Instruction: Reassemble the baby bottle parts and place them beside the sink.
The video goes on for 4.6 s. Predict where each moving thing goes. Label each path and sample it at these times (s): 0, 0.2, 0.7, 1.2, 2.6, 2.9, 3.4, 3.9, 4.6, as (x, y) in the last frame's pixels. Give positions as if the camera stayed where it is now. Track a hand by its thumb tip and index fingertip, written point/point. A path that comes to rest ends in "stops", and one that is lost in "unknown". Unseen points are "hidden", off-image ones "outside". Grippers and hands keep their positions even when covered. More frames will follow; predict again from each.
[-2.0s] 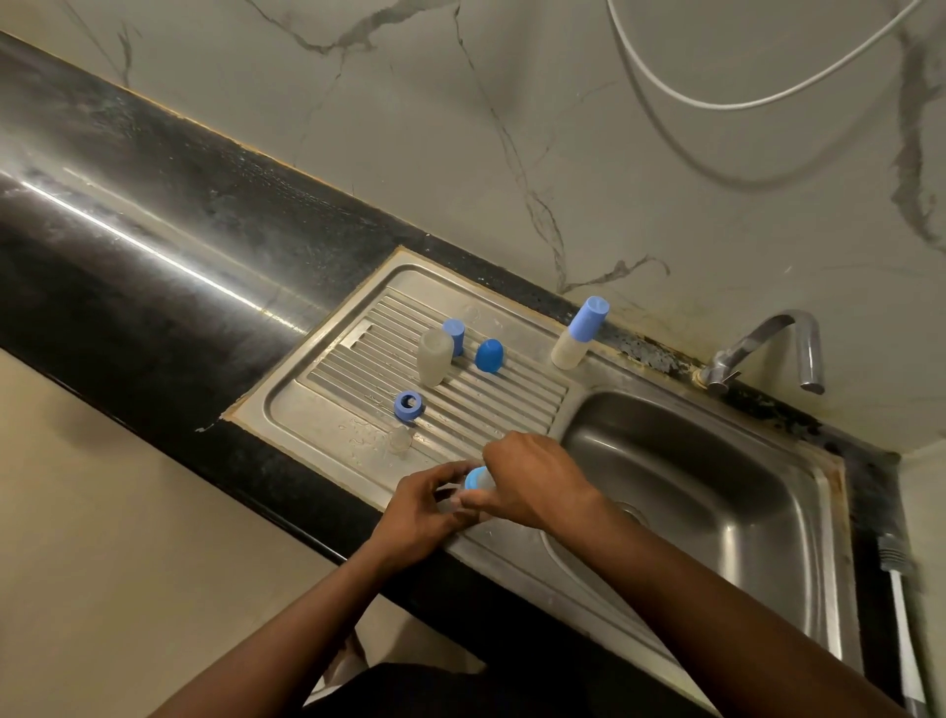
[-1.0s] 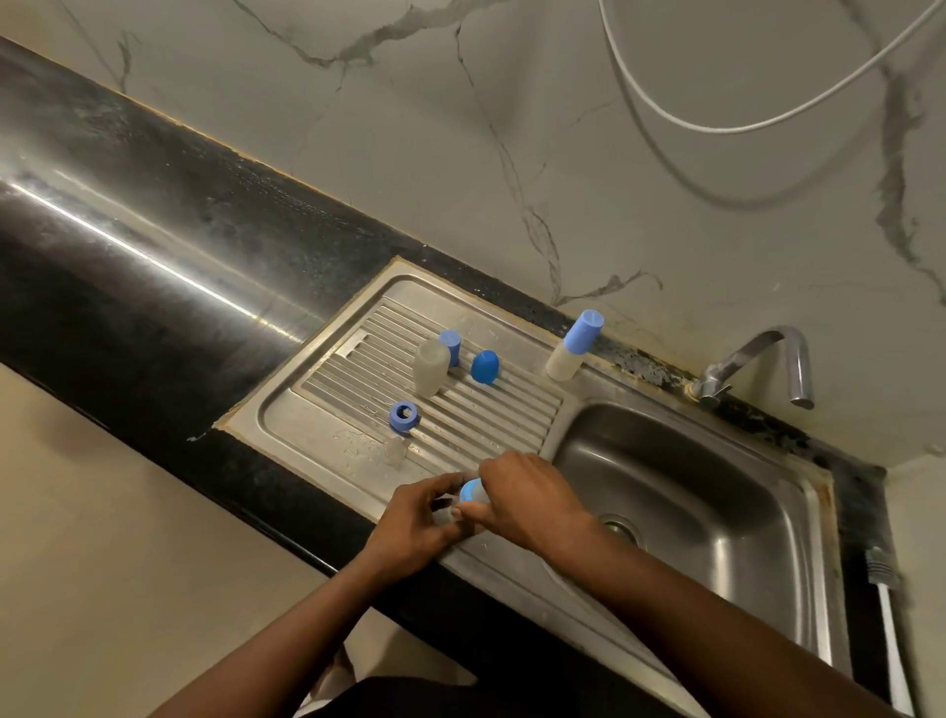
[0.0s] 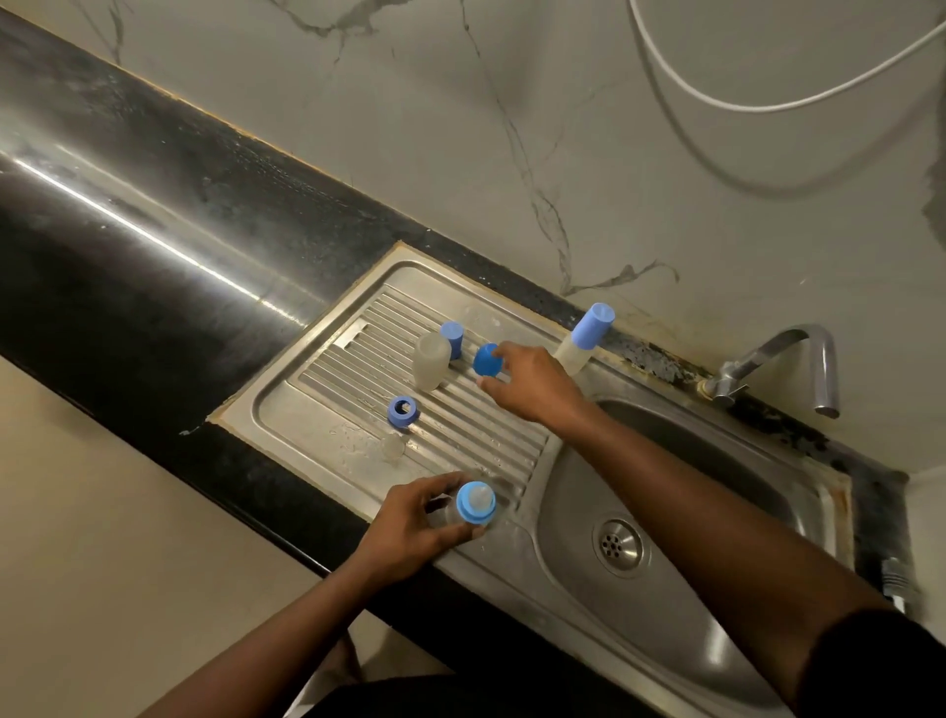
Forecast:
clear baby bottle with sky-blue collar: (461, 509) (462, 511) (463, 510) (460, 511) (503, 402) (525, 328) stops
dark blue domed cap: (488, 360) (486, 358) (495, 367) (487, 498) (526, 378) (540, 303) (527, 300) stops
left hand: (480, 522)/(474, 476) (478, 519)/(474, 475) (477, 519)/(474, 475) (482, 525)/(477, 479) (469, 468)/(457, 423) (449, 425)/(444, 404) (435, 417)/(430, 398) (419, 408)/(415, 394) (386, 413)/(379, 402)
right hand: (482, 377)/(497, 357) (478, 373)/(492, 334) (487, 374)/(498, 341) (488, 514)/(476, 475) (510, 391)/(527, 363) (534, 315)/(548, 295) (525, 312)/(535, 293) (509, 287)/(527, 267) (420, 363)/(425, 328)

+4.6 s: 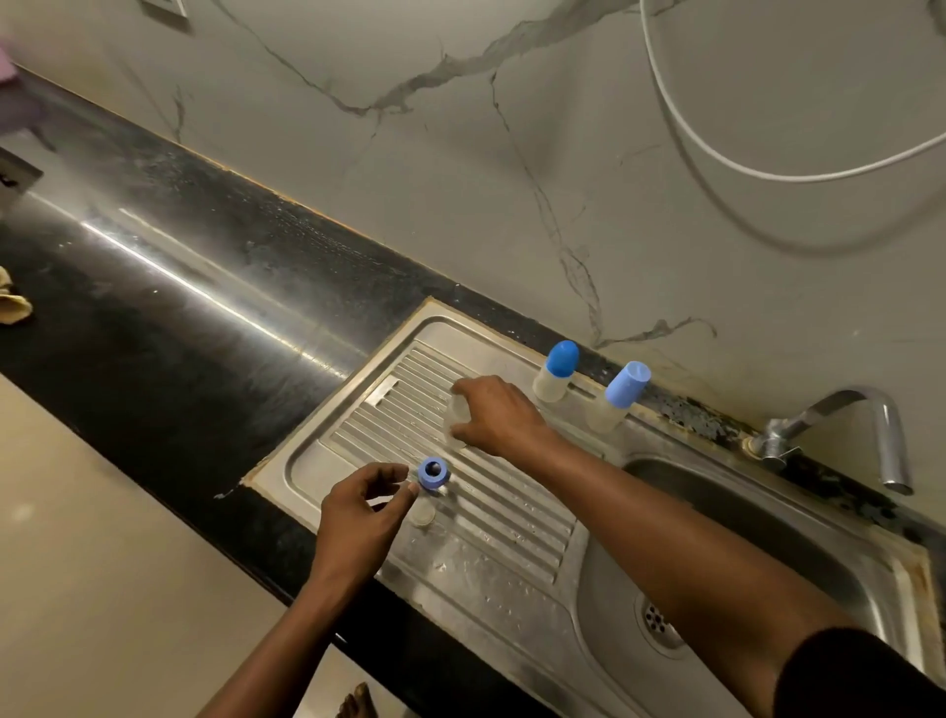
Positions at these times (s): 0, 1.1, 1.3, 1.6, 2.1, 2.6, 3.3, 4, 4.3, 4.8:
frosted baby bottle body: (458, 419) (485, 546) (483, 559) (478, 567) stops
periwinkle screw ring: (433, 472) (433, 472) (433, 472) (433, 472) (433, 472) (433, 472) (445, 466) (493, 455) (502, 470) (521, 480)
clear silicone nipple: (421, 511) (421, 511) (421, 511) (421, 511) (421, 511) (431, 486) (523, 479) (508, 484) (516, 480) (529, 486)
left hand: (418, 483)/(411, 471) (491, 571)/(479, 532) (489, 584)/(477, 544) (482, 593)/(470, 551) (395, 536)/(394, 516) (389, 507)/(386, 482) (458, 476)/(450, 455) (482, 459)/(499, 460) (494, 471)/(507, 470) (505, 488)/(520, 486)
right hand: (452, 427)/(456, 390) (475, 583)/(490, 533) (468, 592)/(485, 543) (475, 599)/(483, 548) (460, 504)/(447, 488) (436, 482)/(440, 476) (520, 479)/(516, 471) (513, 494)/(508, 468) (517, 472)/(521, 464) (530, 485)/(534, 472)

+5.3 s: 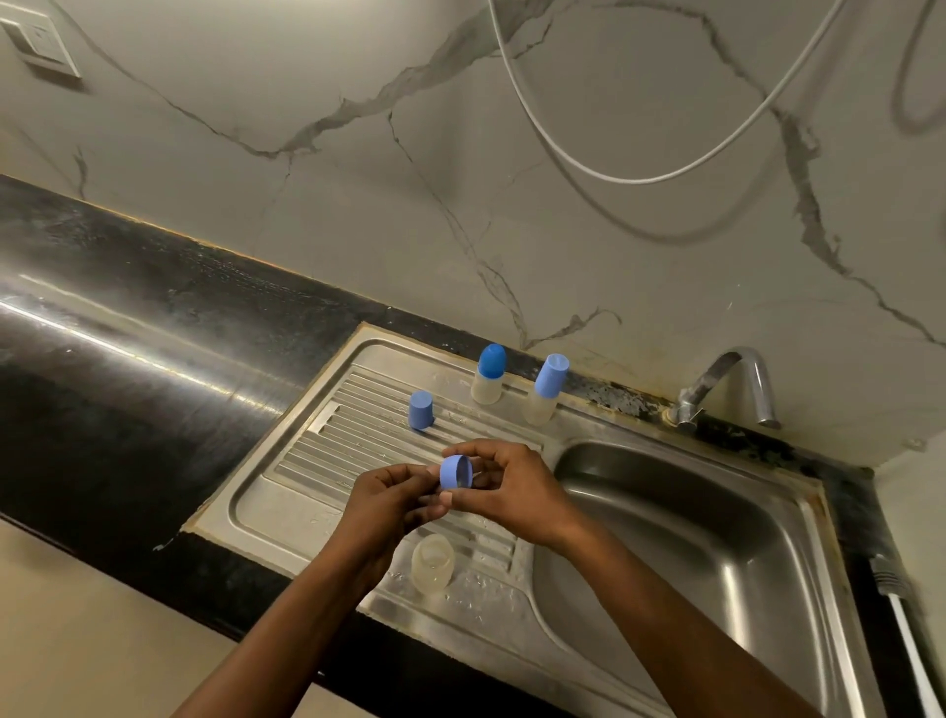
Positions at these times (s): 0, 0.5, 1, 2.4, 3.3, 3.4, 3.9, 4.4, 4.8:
frosted baby bottle body: (432, 565) (432, 565) (432, 565) (420, 574) stops
periwinkle screw ring: (455, 472) (457, 471) (457, 475) (428, 554) (423, 547) (423, 553) (424, 548) (424, 550) (425, 557)
left hand: (435, 481)/(444, 483) (430, 476)/(442, 479) (429, 485)/(442, 493) (445, 578)/(439, 541) (443, 578)/(442, 547) (443, 576)/(441, 544) stops
right hand: (444, 494)/(448, 449) (447, 493)/(450, 445) (448, 498)/(457, 451) (435, 558)/(442, 540) (401, 557)/(438, 544) (418, 565)/(442, 543) (409, 565)/(449, 544) (409, 564)/(441, 548) (432, 555)/(428, 540)

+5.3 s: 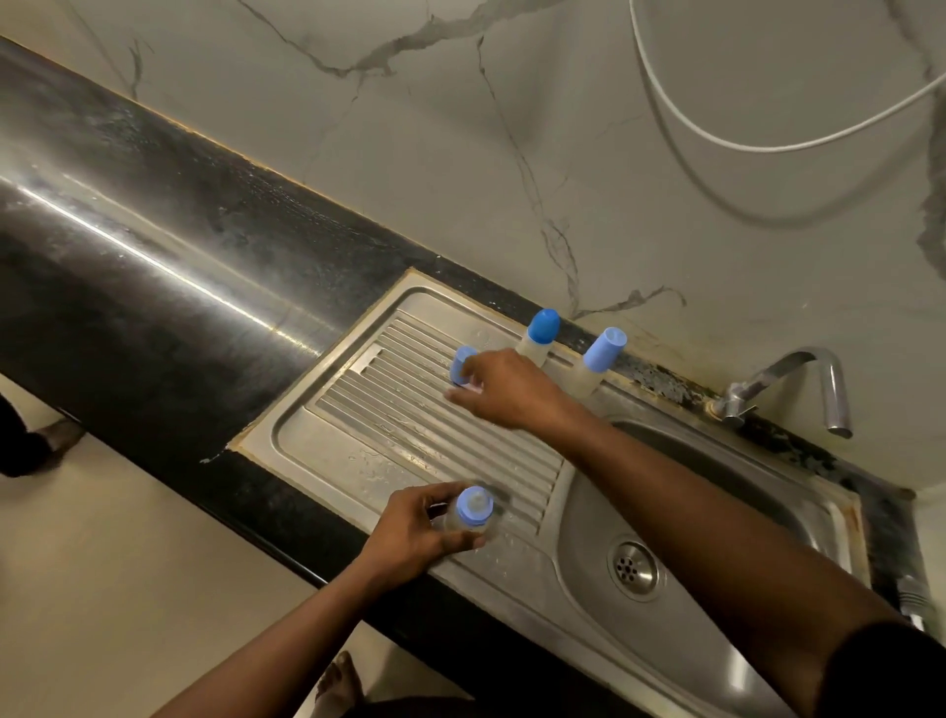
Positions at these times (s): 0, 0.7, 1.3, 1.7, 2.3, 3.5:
frosted baby bottle body: (463, 521) (461, 521) (464, 528) (462, 527) (463, 519) (489, 331)
periwinkle screw ring: (475, 505) (474, 506) (472, 510) (470, 511) (472, 504) (492, 311)
periwinkle flat-topped cap: (463, 364) (464, 356) (489, 489) (484, 497) (484, 482) (495, 293)
left hand: (483, 531)/(479, 486) (482, 531)/(478, 486) (486, 535)/(482, 494) (485, 533)/(483, 491) (483, 530)/(481, 494) (503, 330)/(485, 309)
right hand: (447, 392)/(463, 384) (466, 358)/(471, 349) (493, 498)/(490, 481) (491, 502)/(495, 506) (456, 473)/(508, 471) (584, 400)/(585, 414)

